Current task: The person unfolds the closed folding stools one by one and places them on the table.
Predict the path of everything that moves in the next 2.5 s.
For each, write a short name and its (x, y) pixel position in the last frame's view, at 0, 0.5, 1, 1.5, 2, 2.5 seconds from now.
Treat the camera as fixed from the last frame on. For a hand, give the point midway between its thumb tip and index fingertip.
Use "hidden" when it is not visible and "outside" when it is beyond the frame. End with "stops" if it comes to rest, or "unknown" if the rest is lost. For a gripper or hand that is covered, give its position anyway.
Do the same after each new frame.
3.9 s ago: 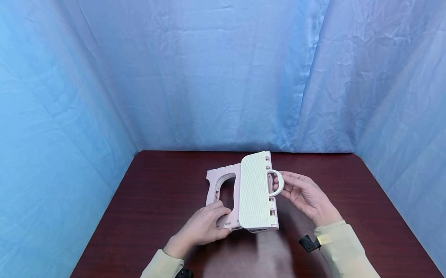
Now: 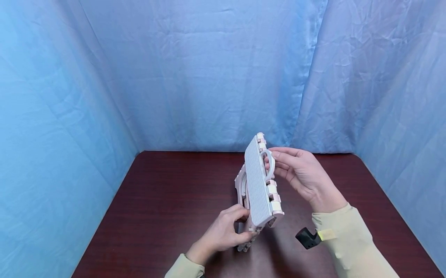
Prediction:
right hand: (271, 153) (268, 152) (265, 152) (258, 153) (258, 154) (266, 153)

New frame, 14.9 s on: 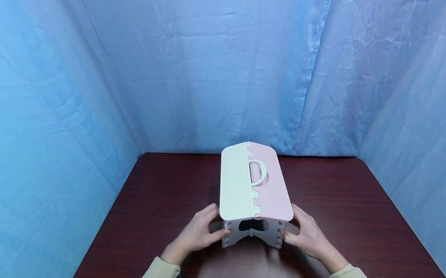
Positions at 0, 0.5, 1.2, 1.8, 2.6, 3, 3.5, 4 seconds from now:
left hand: (232, 221) (230, 223) (210, 208) (226, 195) (251, 192) stops
right hand: (280, 218) (279, 219) (298, 206) (290, 190) (266, 165) (262, 162) (261, 165) unknown

